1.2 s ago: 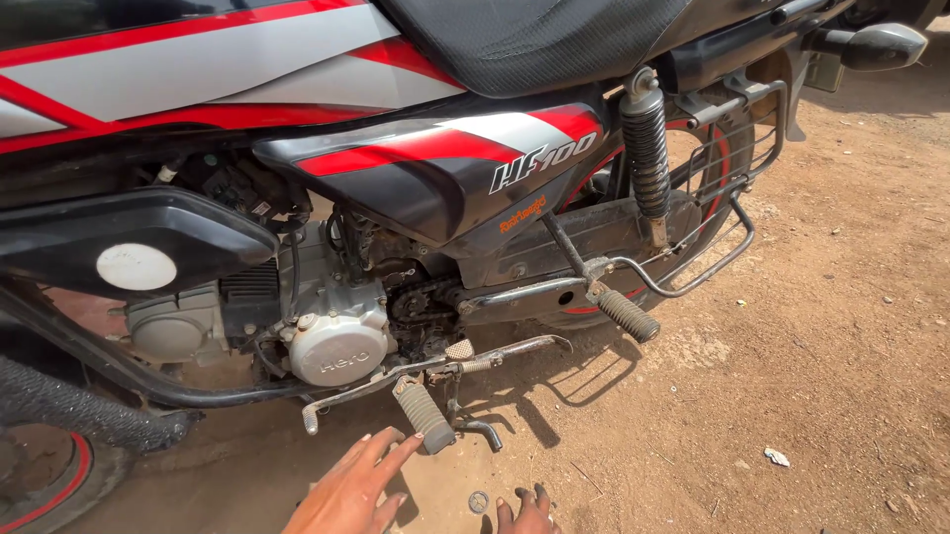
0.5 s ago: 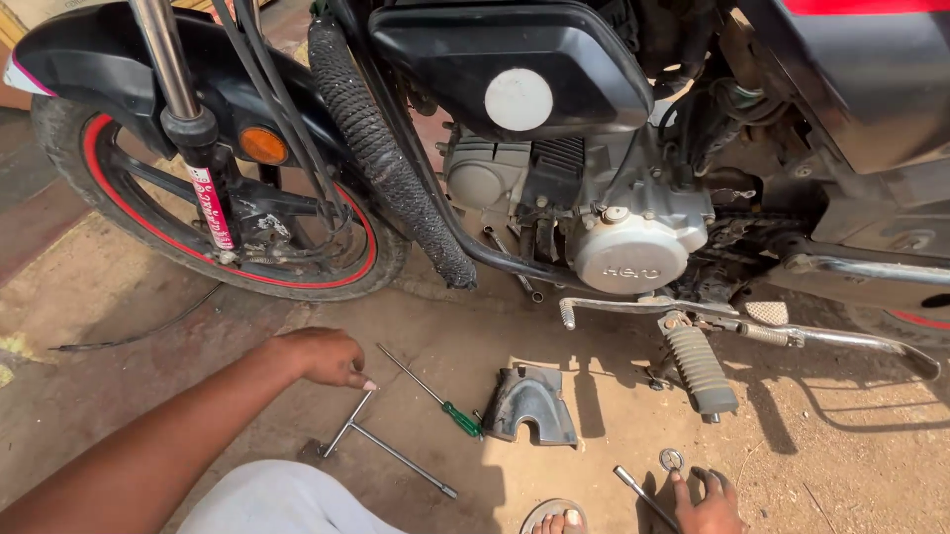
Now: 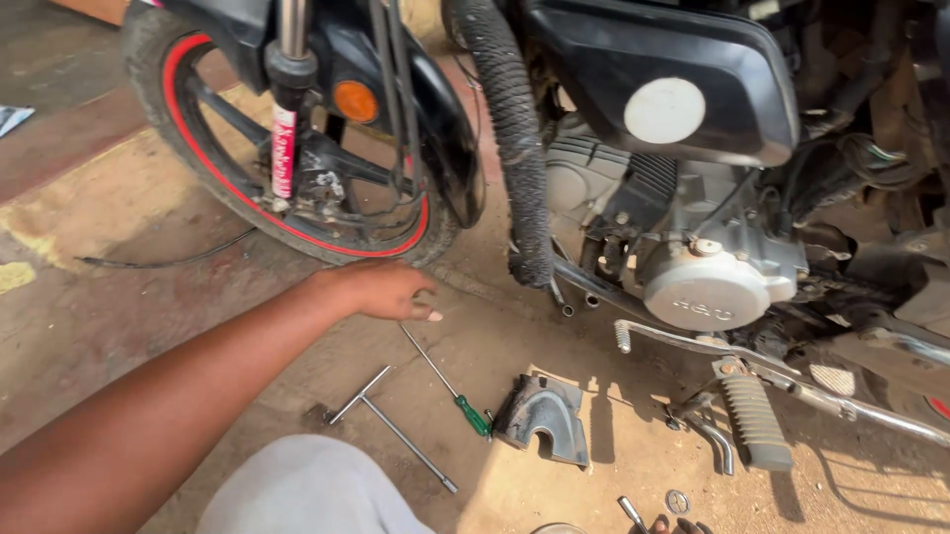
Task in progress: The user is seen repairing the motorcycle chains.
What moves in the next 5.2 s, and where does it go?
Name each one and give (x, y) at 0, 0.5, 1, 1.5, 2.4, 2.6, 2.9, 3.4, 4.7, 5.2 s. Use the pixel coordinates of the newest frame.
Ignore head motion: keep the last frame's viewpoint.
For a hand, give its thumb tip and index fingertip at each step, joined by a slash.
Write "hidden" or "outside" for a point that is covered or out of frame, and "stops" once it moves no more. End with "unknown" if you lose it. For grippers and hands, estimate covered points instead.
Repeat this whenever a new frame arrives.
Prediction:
large silver ring spanner: (585, 289) (585, 289) (585, 289) (585, 289) (575, 277) (593, 270) (541, 355) (414, 467) (474, 377) (424, 382)
smaller silver ring spanner: (554, 289) (554, 289) (554, 289) (554, 289) (567, 284) (584, 274) (536, 360) (431, 455) (464, 370) (418, 376)
T-handle socket wrench: (638, 522) (638, 522) (638, 522) (638, 522) (638, 522) (638, 522) (638, 522) (638, 522) (647, 480) (605, 475)
left hand: (431, 326)/(429, 297) (539, 201)/(532, 162) (559, 265)/(582, 211) (632, 288)/(636, 261) (582, 280)/(585, 231) (578, 280)/(582, 221) (584, 298)/(596, 212) (433, 504)/(425, 476) (470, 403)/(441, 403) (464, 387)/(447, 403)
right hand: (662, 501)/(685, 503) (614, 420)/(629, 415) unknown

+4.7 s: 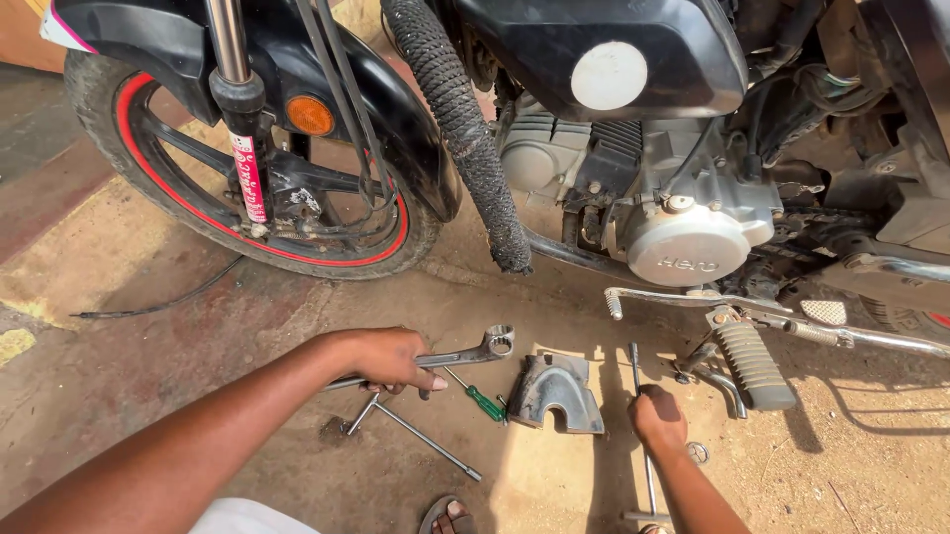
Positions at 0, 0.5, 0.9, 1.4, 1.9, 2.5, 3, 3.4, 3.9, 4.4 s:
large silver ring spanner: (420, 362) (372, 377) (354, 399) (329, 412) (319, 399) (355, 395) (379, 417) (396, 424) hidden hidden
smaller silver ring spanner: (420, 357) (376, 372) (357, 394) (331, 408) (323, 393) (360, 390) (385, 404) (391, 401) (575, 445) outside
T-handle socket wrench: (644, 438) (602, 439) (588, 434) (602, 471) stops
left hand: (442, 391)/(417, 396) (434, 376)/(423, 394) (410, 407)/(394, 417) (367, 441)/(355, 431) (367, 427)/(342, 418) (381, 421)/(380, 406) (429, 422)/(411, 425) (445, 411)/(451, 423) (611, 412)/(626, 428) (656, 518)/(618, 528)
right hand: (638, 395)/(637, 388) (611, 449)/(625, 448) (588, 463)/(602, 456) (577, 406)/(594, 403) (729, 298)/(728, 321) (698, 294)/(714, 326) (548, 393)/(558, 355) (486, 406)/(491, 397) outside outside

